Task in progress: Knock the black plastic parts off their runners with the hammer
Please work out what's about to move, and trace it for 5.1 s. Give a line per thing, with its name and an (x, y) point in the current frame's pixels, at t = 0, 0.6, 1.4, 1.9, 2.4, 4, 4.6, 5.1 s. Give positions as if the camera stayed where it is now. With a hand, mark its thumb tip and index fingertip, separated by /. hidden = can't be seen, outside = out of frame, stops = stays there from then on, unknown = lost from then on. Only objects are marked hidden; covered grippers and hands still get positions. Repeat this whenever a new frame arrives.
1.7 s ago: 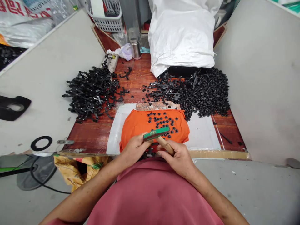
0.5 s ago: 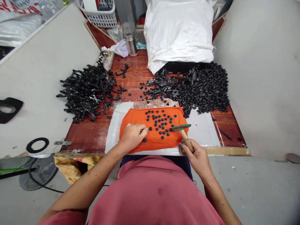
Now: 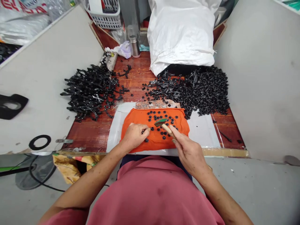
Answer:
green-headed hammer with wooden handle: (168, 130) (162, 133) (160, 133) (176, 133) (190, 133) (190, 132) (157, 122) (158, 122)
branched black plastic runner: (146, 134) (143, 135) (145, 135) (68, 60) hidden hidden hidden hidden
branched black plastic runner: hidden hidden hidden hidden (163, 89) (144, 124) stops
left hand: (149, 129)/(145, 136) (135, 121)/(137, 116) (143, 135)/(145, 133) (75, 77)/(61, 60) (167, 92)/(165, 93) (146, 120)/(144, 126) (147, 121)/(145, 126) (146, 122)/(147, 121)
right hand: (175, 142)/(170, 127) (170, 142)/(163, 129) (169, 142)/(162, 129) unknown

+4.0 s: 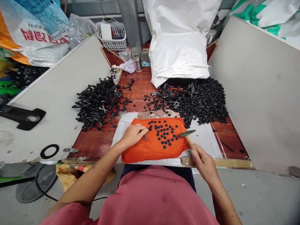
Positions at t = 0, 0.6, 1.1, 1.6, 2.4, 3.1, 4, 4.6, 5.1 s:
green-headed hammer with wooden handle: (191, 142) (158, 132) (159, 132) (180, 131) (187, 137) (187, 137) (162, 123) (157, 125) (158, 124)
branched black plastic runner: (146, 133) (147, 134) (148, 134) (139, 129) (138, 123) (140, 123) (142, 123) (143, 123) (139, 122)
left hand: (147, 129)/(145, 135) (148, 131)/(147, 136) (147, 131)/(148, 131) (142, 122)/(143, 123) (139, 117)/(138, 122) (145, 121)/(143, 124) (145, 123)/(143, 125) (140, 119)/(142, 120) (131, 116)/(133, 117)
right hand: (193, 150)/(190, 143) (165, 139)/(160, 128) (165, 139)/(161, 129) (185, 139)/(183, 127) (190, 144)/(188, 135) (190, 143)/(188, 135) (169, 131)/(164, 119) (164, 132)/(159, 121) (164, 130)/(160, 121)

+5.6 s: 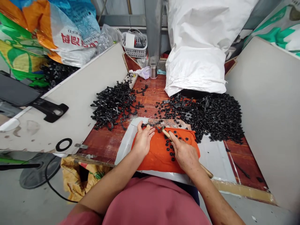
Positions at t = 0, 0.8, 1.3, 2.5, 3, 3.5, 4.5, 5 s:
green-headed hammer with wooden handle: (167, 134) (179, 129) (170, 131) (188, 144) (178, 141) (184, 145) (180, 144) (180, 144)
branched black plastic runner: (151, 126) (144, 141) (139, 146) hidden (150, 138) (156, 139) stops
left hand: (149, 125)/(143, 121) (146, 134)/(146, 132) (142, 137)/(142, 139) (160, 136)/(159, 138) (152, 130)/(151, 132) (157, 131)/(157, 134) stops
right hand: (174, 143)/(170, 132) (184, 135)/(181, 126) (177, 140)/(173, 128) (194, 153)/(191, 141) (185, 151)/(182, 140) (190, 155)/(186, 144) (187, 154)/(183, 143) (187, 154)/(183, 142)

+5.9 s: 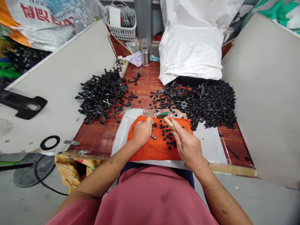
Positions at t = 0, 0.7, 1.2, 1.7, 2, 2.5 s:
green-headed hammer with wooden handle: (169, 123) (163, 127) (166, 123) (182, 132) (170, 134) (168, 132)
branched black plastic runner: (153, 132) (153, 132) (153, 132) (148, 132) (151, 139) (151, 139)
left hand: (151, 122)/(151, 124) (150, 123)/(150, 123) (150, 123)/(150, 123) (149, 123)/(149, 126) (150, 130)/(150, 131) (149, 130)/(148, 132)
right hand: (174, 133)/(171, 120) (171, 136)/(167, 124) (173, 132)/(168, 119) (187, 142)/(184, 129) (179, 146)/(174, 130) (172, 144)/(167, 129)

